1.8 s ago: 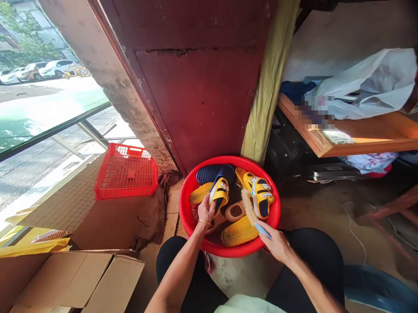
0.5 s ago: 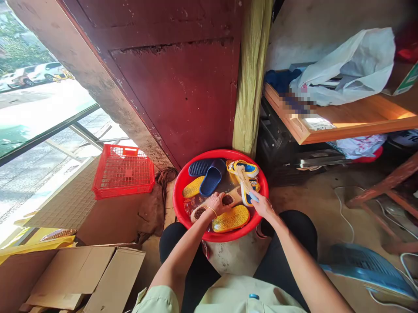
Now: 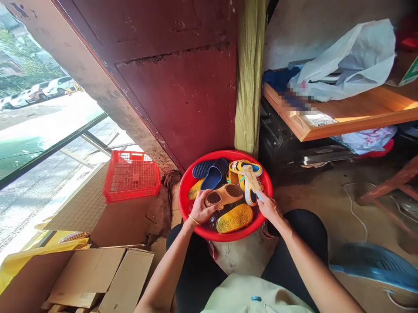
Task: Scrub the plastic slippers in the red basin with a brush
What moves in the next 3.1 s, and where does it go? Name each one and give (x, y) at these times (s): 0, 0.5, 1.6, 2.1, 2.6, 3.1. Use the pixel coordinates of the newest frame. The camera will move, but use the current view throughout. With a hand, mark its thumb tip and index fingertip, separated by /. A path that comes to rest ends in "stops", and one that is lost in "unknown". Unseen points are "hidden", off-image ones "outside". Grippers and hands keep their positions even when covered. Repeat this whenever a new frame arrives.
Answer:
scrub brush with blue handle: (253, 183) (214, 209) (219, 201) (214, 207) (215, 201) (231, 198)
tan plastic slipper: (223, 196) (220, 196) hidden (217, 195) (217, 196) (209, 198)
left hand: (218, 207)/(212, 192) (214, 217)/(209, 202) unknown
right hand: (259, 201)/(256, 190) (232, 226)/(225, 216) (231, 220)/(226, 210) (226, 226)/(220, 215) (229, 221)/(223, 209) (239, 219)/(235, 206)

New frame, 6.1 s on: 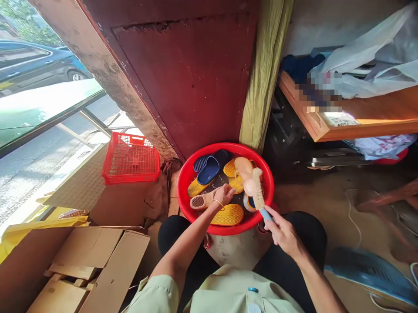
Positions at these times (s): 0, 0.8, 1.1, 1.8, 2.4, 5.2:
scrub brush with blue handle: (259, 194) (240, 193) (234, 196) (214, 181) (219, 183) (210, 206)
tan plastic slipper: (204, 201) (219, 196) (211, 191) (208, 184) stops
left hand: (235, 191)/(233, 192) (206, 210)/(210, 194) (202, 207)/(203, 191) (207, 198)/(196, 181) (206, 198)/(193, 181) (199, 189)/(207, 192)
right hand: (266, 219)/(263, 207) (245, 207)/(243, 199) (241, 216)/(236, 205) (223, 200)/(220, 189) (226, 203)/(221, 192) (214, 220)/(212, 209)

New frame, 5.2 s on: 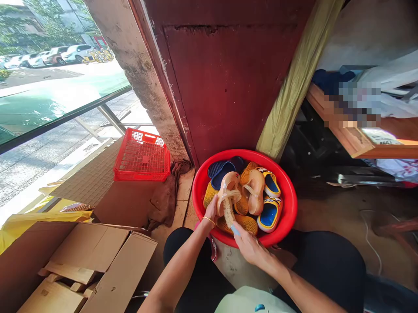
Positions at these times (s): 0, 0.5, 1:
scrub brush with blue handle: (229, 215) (235, 203) (279, 206)
right hand: (234, 231)/(231, 219) (237, 212)/(234, 207) (289, 234)/(281, 219)

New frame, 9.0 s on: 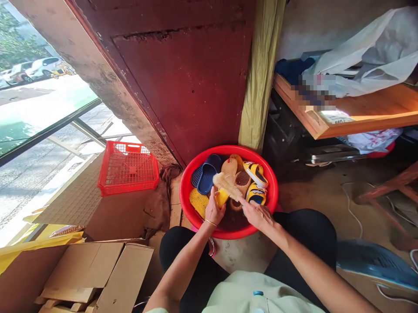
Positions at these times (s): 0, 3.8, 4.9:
scrub brush with blue handle: (230, 188) (227, 206) (224, 207)
yellow plastic clog: (222, 195) (215, 188) (215, 188)
yellow plastic clog: (199, 203) (208, 192) (211, 193)
left hand: (225, 206)/(214, 188) (203, 191)/(210, 190) (209, 191)/(205, 184)
right hand: (247, 207)/(241, 195) (237, 221)/(231, 212) (234, 215)/(229, 211)

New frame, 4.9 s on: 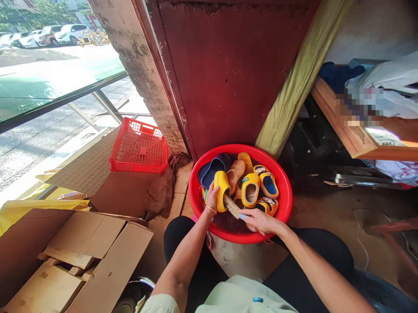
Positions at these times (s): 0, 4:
scrub brush with blue handle: (233, 208) (251, 183)
left hand: (220, 187)/(216, 180) (216, 183)/(226, 186)
right hand: (244, 218)/(237, 213) (261, 206)/(256, 195)

